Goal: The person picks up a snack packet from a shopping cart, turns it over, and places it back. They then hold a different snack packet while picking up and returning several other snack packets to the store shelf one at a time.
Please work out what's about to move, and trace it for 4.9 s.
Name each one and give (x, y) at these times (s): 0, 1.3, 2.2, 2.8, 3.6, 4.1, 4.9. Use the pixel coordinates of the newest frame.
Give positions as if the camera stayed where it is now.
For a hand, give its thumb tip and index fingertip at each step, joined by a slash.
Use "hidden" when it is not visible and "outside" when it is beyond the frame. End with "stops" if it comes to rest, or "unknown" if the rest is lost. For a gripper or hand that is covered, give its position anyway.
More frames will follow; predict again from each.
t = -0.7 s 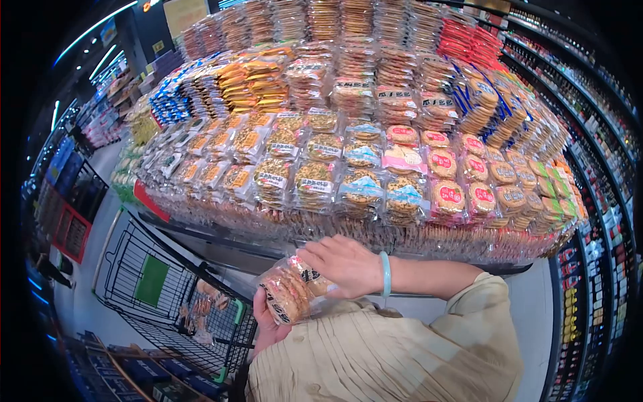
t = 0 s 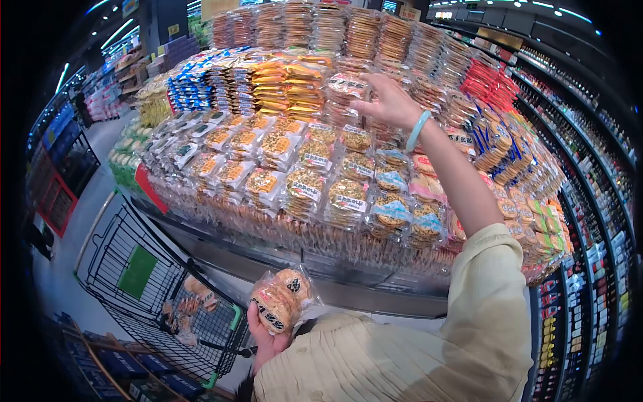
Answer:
bunch of clear-wrapped round cracker packets: (280, 300) (274, 280) (256, 269) (263, 270) (264, 272) stops
clear cracker packet with black lettering: (349, 87) (341, 89) (345, 101) stops
clear cracker packet with black lettering: hidden hidden (390, 73) (458, 102) (431, 116) (428, 118) (427, 123)
left hand: (249, 303)/(266, 283) (246, 280)/(262, 265) (231, 266)/(250, 256) (237, 263)/(257, 256) unknown
right hand: (353, 106)/(362, 77) (344, 107)/(347, 76) (386, 91)/(393, 61) (452, 120)/(460, 88) (432, 134)/(434, 100) (427, 137)/(429, 102) (460, 142)/(460, 110)

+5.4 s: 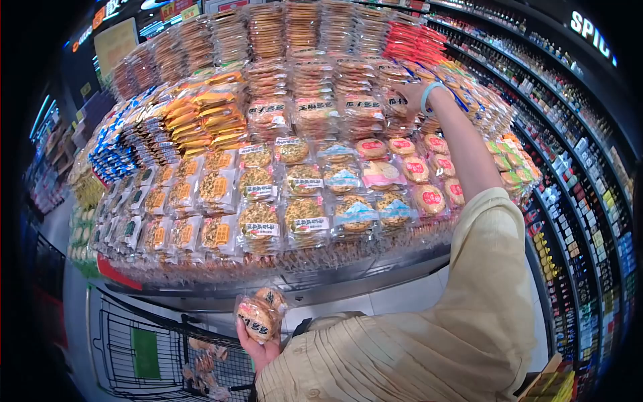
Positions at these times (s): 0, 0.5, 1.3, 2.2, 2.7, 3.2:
bunch of clear-wrapped round cracker packets: (260, 315) (262, 315) (265, 315) (253, 320) (246, 325) (246, 327)
right hand: (412, 122)/(394, 88) (417, 119)/(398, 92) (408, 122)/(391, 89) (266, 133)/(262, 95) (264, 132)/(265, 100) (262, 136)/(260, 100)

